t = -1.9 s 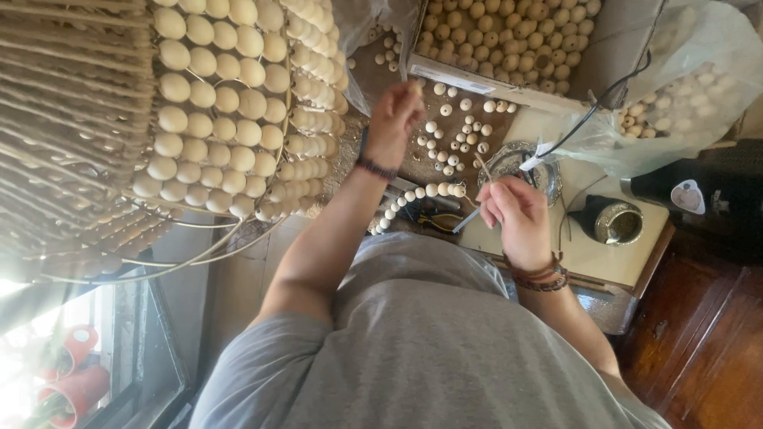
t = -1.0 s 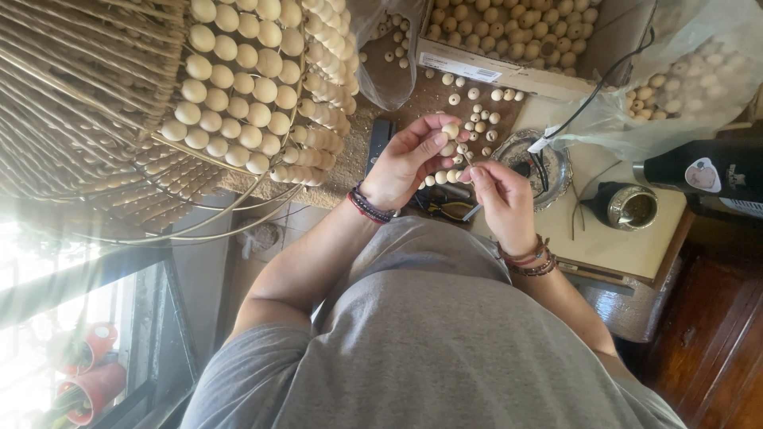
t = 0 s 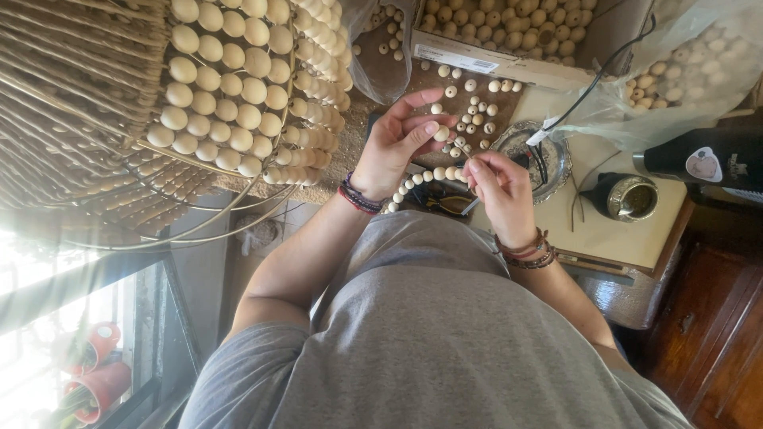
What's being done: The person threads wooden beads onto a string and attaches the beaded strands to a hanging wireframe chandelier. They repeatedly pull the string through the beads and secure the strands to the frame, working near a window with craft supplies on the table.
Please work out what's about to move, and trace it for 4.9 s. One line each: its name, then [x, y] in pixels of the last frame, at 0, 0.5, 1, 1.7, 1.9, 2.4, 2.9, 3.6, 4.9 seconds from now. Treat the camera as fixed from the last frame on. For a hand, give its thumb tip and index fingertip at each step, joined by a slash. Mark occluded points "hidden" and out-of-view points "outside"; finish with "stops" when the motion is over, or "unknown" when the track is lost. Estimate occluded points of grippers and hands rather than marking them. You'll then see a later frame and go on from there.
string of wooden beads: [427, 176] [428, 176] [442, 171] [448, 155] [447, 153] [430, 161] [428, 165] [432, 165] [437, 165]
round wooden bead: [441, 133] [444, 142] [463, 164] hidden hidden hidden hidden hidden hidden
round wooden bead: hidden hidden hidden hidden [472, 79] [454, 113] [491, 162] hidden hidden
round wooden bead: hidden hidden hidden hidden hidden hidden hidden [462, 107] [471, 157]
left hand: [436, 124]/[437, 92] [443, 133]/[443, 94] [470, 145]/[465, 115] [446, 97]/[454, 83] [470, 88]/[469, 71] [451, 120]/[461, 100] [434, 100]/[436, 95] [458, 105]/[469, 88] [475, 169]/[485, 149]
right hand: [470, 160]/[462, 172] [469, 161]/[459, 174] [466, 166]/[451, 165] [502, 150]/[487, 147] [507, 139]/[492, 150] [484, 145]/[474, 158] [493, 147]/[486, 158] [482, 147]/[478, 163] [477, 164]/[471, 165]

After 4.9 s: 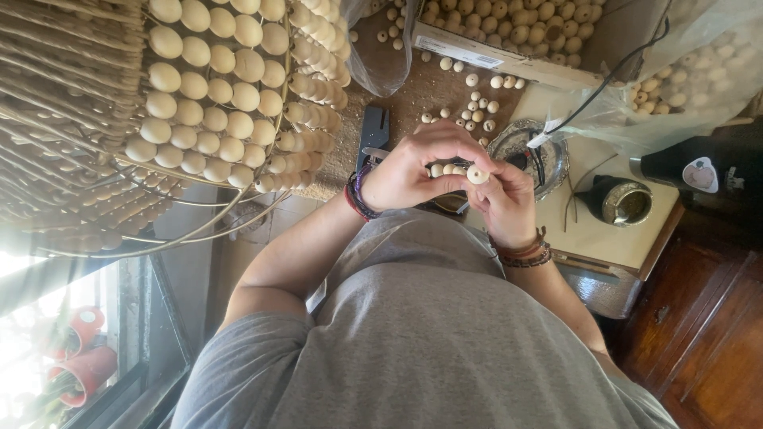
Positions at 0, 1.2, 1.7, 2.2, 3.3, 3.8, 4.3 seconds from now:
string of wooden beads: [438, 170] [448, 171] [450, 175] [440, 168] [431, 158] [456, 151] [462, 152]
round wooden bead: [477, 174] [459, 144] [455, 154] [471, 170] hidden hidden hidden
left hand: [480, 187]/[492, 166] [462, 157]/[476, 137] [457, 160]/[473, 143] [479, 185]/[481, 159] [438, 93]/[437, 95] [445, 119]/[453, 112] [427, 139]/[430, 154]
right hand: [479, 172]/[472, 172] [487, 167]/[483, 164] [481, 165]/[480, 160] [488, 165]/[471, 168] [508, 160]/[496, 164] [531, 160]/[519, 163] [534, 155]/[527, 162]

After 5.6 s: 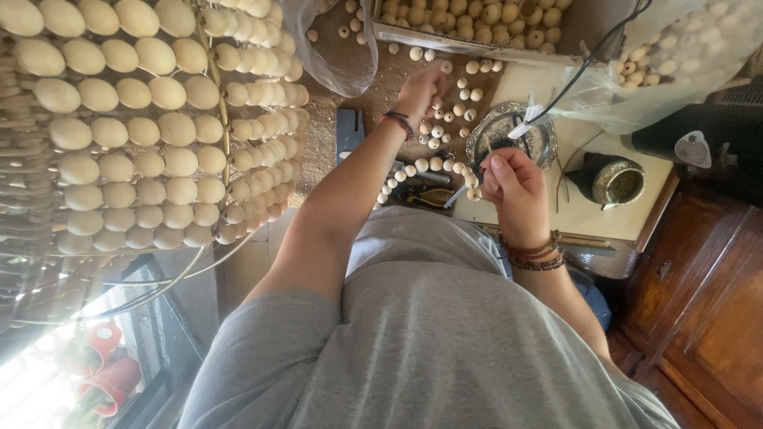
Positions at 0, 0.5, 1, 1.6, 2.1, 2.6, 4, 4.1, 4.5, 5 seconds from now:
string of wooden beads: [435, 163] [436, 164] [437, 164] [422, 167] [431, 165] [443, 168] [435, 197] [433, 196] [430, 191] [425, 191]
left hand: [440, 56]/[443, 93] [454, 87]/[465, 77] [426, 80]/[434, 80] [386, 95]/[391, 88] [431, 95]/[425, 79] [432, 106]/[438, 122] [442, 189]/[446, 159] [412, 161]/[435, 145] [415, 150]/[417, 145] [437, 176]/[422, 147]
right hand: [494, 162]/[486, 169] [505, 163]/[496, 170] [501, 160]/[493, 169] [486, 160]/[479, 168] [487, 161]/[480, 170] [480, 159]/[470, 165] [460, 176]/[448, 170] [455, 181]/[443, 174] [447, 178]/[438, 187] [446, 181]/[437, 188]

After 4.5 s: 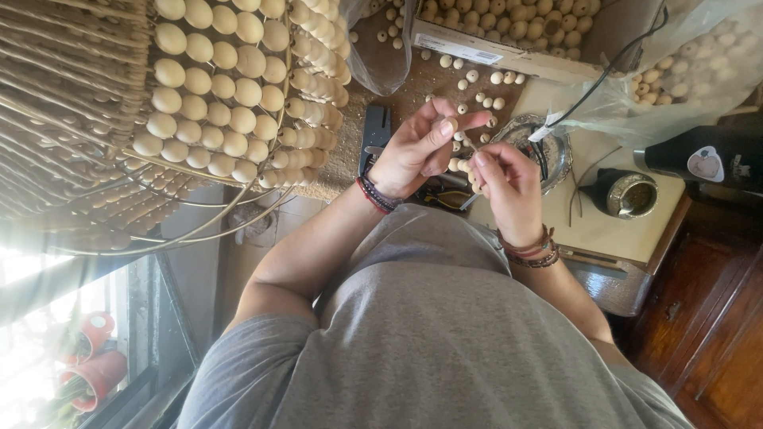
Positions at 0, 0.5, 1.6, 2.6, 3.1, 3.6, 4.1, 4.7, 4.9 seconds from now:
string of wooden beads: [460, 166] [455, 165] [456, 164] [480, 180] [483, 173] [465, 186] [404, 223] [338, 258] [303, 288]
left hand: [451, 121]/[453, 118] [470, 147]/[458, 121] [450, 118]/[438, 58] [487, 161]/[474, 81] [463, 134]/[487, 92] [458, 192]/[462, 210] [397, 219]/[391, 249] [318, 268]/[314, 292] [291, 291]/[286, 313]
right hand: [478, 153]/[468, 163] [477, 155]/[467, 163] [475, 155]/[476, 164] [499, 146]/[471, 131] [488, 150]/[476, 152] [536, 144]/[523, 150] [407, 225]/[412, 216] [409, 223]/[408, 224] [310, 286]/[316, 286]

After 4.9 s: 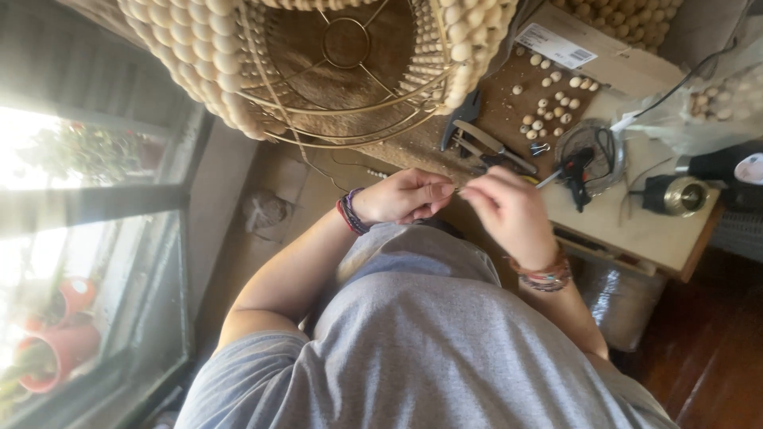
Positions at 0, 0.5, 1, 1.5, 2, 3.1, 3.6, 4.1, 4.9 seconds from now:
string of wooden beads: [458, 189] [355, 240] [294, 260] [278, 272] [286, 290] [295, 284] [247, 252] [222, 251] [265, 240]
left hand: [450, 187]/[436, 212] [326, 243]/[315, 262] [282, 258]/[270, 278] [277, 274]/[265, 295] [283, 286]/[270, 306] [292, 278]/[280, 296] [305, 275]/[294, 292] [297, 274]/[285, 293] [297, 277]/[284, 296]
right hand: [462, 190]/[465, 193] [414, 239]/[408, 242] [389, 264]/[398, 259] [288, 282]/[291, 255] [293, 294]/[297, 295] [369, 290]/[366, 288] [287, 292]/[294, 265] [297, 285]/[305, 275] [294, 286]/[299, 272]

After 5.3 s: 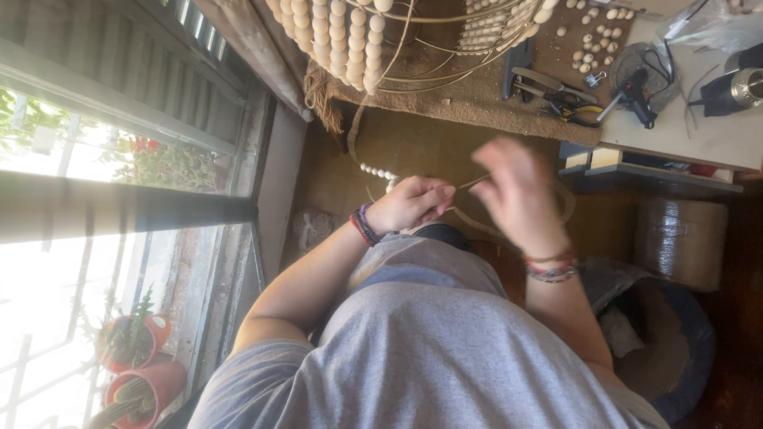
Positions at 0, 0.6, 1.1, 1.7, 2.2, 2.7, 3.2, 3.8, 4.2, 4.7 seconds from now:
string of wooden beads: [380, 174] [390, 172] [395, 162] [414, 125] [403, 103] [383, 100] [393, 96] [394, 84] [415, 77] [445, 22]
left hand: [449, 189]/[440, 212] [436, 194]/[429, 218] [435, 197]/[426, 222] [443, 201]/[434, 224] [436, 199]/[428, 204] [432, 198]/[421, 196] [403, 176]/[410, 168] [365, 176]/[372, 175] [378, 159]/[379, 165] [405, 87]/[405, 87]
right hand: [480, 184]/[481, 169] [553, 156]/[549, 159] [539, 157]/[539, 162] [453, 201]/[453, 180] [485, 171]/[489, 153] [470, 192]/[469, 205] [450, 178]/[449, 185] [401, 28]/[429, 37] [406, 36]/[438, 47] outside

